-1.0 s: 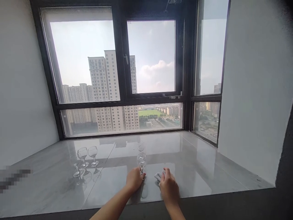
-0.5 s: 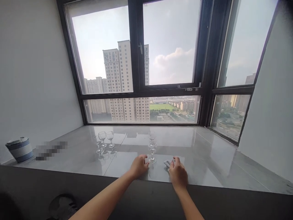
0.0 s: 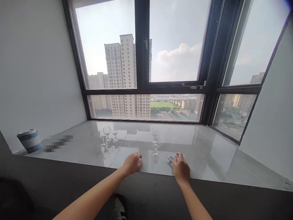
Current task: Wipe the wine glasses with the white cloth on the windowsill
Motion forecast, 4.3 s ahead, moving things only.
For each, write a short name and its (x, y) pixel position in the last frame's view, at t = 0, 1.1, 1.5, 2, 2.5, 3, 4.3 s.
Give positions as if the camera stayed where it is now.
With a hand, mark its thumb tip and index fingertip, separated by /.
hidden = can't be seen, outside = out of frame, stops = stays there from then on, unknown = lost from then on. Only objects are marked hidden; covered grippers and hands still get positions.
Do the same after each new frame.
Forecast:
white cloth: (171, 160) (172, 160) (171, 161) (171, 161) (172, 158) (149, 156) hidden
clear wine glass: (103, 138) (100, 141) (103, 138) (111, 151) (112, 149) (111, 151) (110, 149)
left hand: (141, 161)/(142, 159) (106, 145)/(103, 145) (109, 141)/(107, 141) (115, 152)/(113, 157) (114, 156)/(113, 161) stops
right hand: (177, 157)/(177, 155) (174, 157)/(176, 155) (174, 158)/(176, 155) (173, 158)/(177, 155) (172, 157)/(180, 153) (148, 156)/(156, 148) unknown

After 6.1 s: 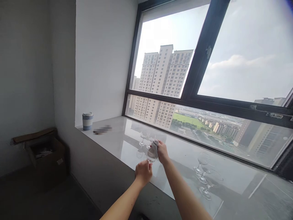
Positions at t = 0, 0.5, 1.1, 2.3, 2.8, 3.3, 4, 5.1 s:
white cloth: (149, 152) (156, 162) (199, 201) outside outside outside outside outside
clear wine glass: (152, 155) (151, 159) (146, 156) (185, 156) (189, 153) (190, 152) (188, 156) (188, 156)
clear wine glass: (143, 137) (143, 137) (143, 137) (143, 137) (143, 137) (143, 137) (144, 135) (155, 155)
left hand: (150, 163)/(150, 164) (150, 162)/(150, 163) (149, 160)/(148, 158) (185, 163)/(182, 166) (189, 159)/(186, 162) (188, 161)/(185, 157) (151, 145)/(148, 145) (155, 164)/(155, 165)

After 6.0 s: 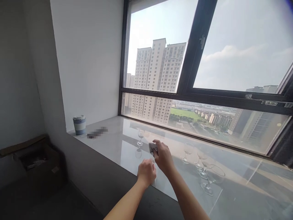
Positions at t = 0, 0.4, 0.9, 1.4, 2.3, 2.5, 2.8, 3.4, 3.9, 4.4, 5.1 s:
white cloth: (153, 148) (150, 149) (154, 148) (163, 159) (242, 208) (242, 210) (243, 210) (248, 209) (246, 208) (245, 208) (248, 210)
clear wine glass: (154, 156) (151, 157) (154, 154) (148, 153) (150, 155) (150, 154) (157, 156) (191, 151) (190, 152) (190, 155) (190, 155)
left hand: (153, 165)/(154, 165) (152, 165)/(153, 167) (153, 163)/(154, 163) (152, 159)/(153, 159) (153, 160)/(152, 158) (153, 160)/(153, 160) (161, 164)/(159, 165) (192, 162)/(188, 164) (192, 164)/(185, 160) (212, 185)/(202, 178) (160, 155)/(155, 155)
right hand: (157, 149)/(155, 141) (151, 146)/(151, 144) (156, 141)/(154, 141) (172, 155)/(169, 153) (248, 206)/(250, 200) (249, 204)/(253, 199) (252, 205)/(255, 200) (255, 206)/(259, 201) (253, 205)/(257, 200) (254, 206)/(256, 200) (253, 208)/(257, 204)

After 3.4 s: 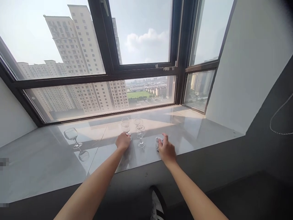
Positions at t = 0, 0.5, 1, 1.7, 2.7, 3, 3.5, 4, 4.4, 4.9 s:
white cloth: (158, 144) (158, 145) (157, 145) (159, 145) (159, 145) (156, 144) (144, 152) (70, 149) (69, 150) (73, 154)
clear wine glass: (72, 137) (72, 137) (72, 137) (72, 137) (83, 148) (91, 155) (91, 157) (89, 156) (90, 160) (90, 159)
left hand: (129, 136)/(128, 139) (129, 137)/(124, 137) (142, 144)/(137, 143) (97, 149)/(94, 152) (87, 154)/(87, 156) (96, 163)/(96, 163) (94, 164)/(96, 164) (93, 166)/(94, 167) stops
right hand: (160, 140)/(162, 135) (160, 141)/(161, 136) (160, 141)/(161, 136) (160, 142)/(162, 138) (159, 142)/(162, 139) (153, 144)/(163, 135) (141, 154)/(148, 141) (72, 147)/(74, 132) (79, 152)/(72, 142) (67, 153)/(76, 139)

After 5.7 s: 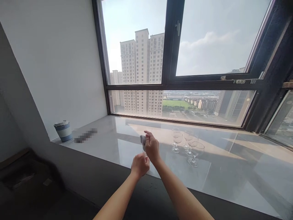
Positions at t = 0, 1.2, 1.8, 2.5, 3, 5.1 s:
white cloth: (144, 142) (146, 157) (162, 166) (221, 180) stops
clear wine glass: (146, 151) (134, 146) (137, 145) (138, 145) (167, 148) hidden
left hand: (146, 159)/(147, 161) (141, 151)/(143, 156) (143, 150)/(143, 157) (145, 151)/(143, 158) (168, 156)/(165, 160) unknown
right hand: (148, 136)/(144, 133) (149, 148)/(151, 144) (164, 161)/(163, 152) (226, 174)/(228, 170) stops

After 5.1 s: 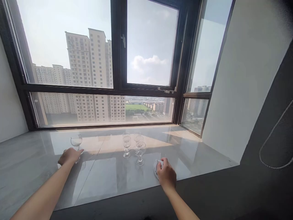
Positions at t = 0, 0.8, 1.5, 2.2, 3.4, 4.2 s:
clear wine glass: (127, 145) (127, 144) (67, 154) (67, 152) stops
clear wine glass: (141, 152) (141, 152) (141, 152) (141, 152) (137, 150) (59, 161)

